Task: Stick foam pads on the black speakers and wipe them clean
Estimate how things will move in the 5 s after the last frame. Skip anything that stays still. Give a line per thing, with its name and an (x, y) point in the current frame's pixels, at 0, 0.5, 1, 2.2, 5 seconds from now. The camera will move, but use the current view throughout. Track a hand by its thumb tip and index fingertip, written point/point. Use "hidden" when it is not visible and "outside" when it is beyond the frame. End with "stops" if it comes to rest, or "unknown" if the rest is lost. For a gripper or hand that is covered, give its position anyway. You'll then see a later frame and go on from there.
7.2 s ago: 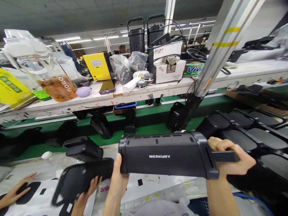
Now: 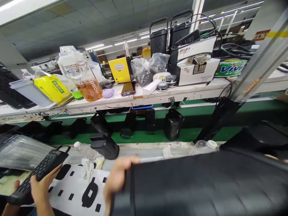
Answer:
black speaker with handle: (202, 186) (196, 178) (187, 165) (186, 156) hidden

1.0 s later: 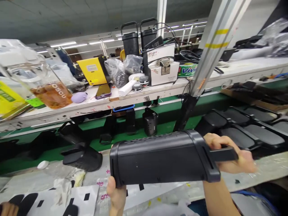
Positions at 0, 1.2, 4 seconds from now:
black speaker with handle: (162, 159) (163, 150) hidden
right hand: (236, 147)/(222, 153) (207, 147)/(203, 137) (203, 139)/(193, 118)

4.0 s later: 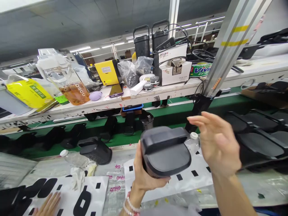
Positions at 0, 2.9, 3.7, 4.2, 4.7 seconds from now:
black speaker with handle: hidden (162, 112) (159, 120) stops
black speaker with handle: (147, 121) (147, 121) (118, 157) (117, 170) (118, 163)
white backing sheet with small black squares: (180, 177) (180, 177) (180, 177) (180, 177) (162, 164)
right hand: (215, 136)/(204, 116) (153, 113)/(156, 110) (156, 155)/(153, 153) (173, 189)/(169, 174) (184, 179)/(175, 176)

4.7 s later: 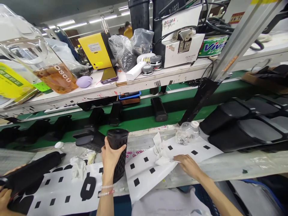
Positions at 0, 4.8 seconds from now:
left hand: (124, 145)/(106, 138) outside

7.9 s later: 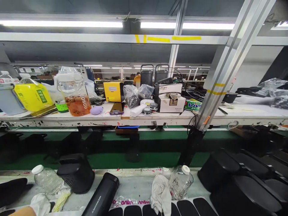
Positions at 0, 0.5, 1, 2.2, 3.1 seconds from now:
black speaker with handle: (102, 197) (102, 197) (102, 197) (112, 198) (116, 196)
white wiping cloth: (161, 193) (161, 193) (159, 189) (153, 181) (153, 181)

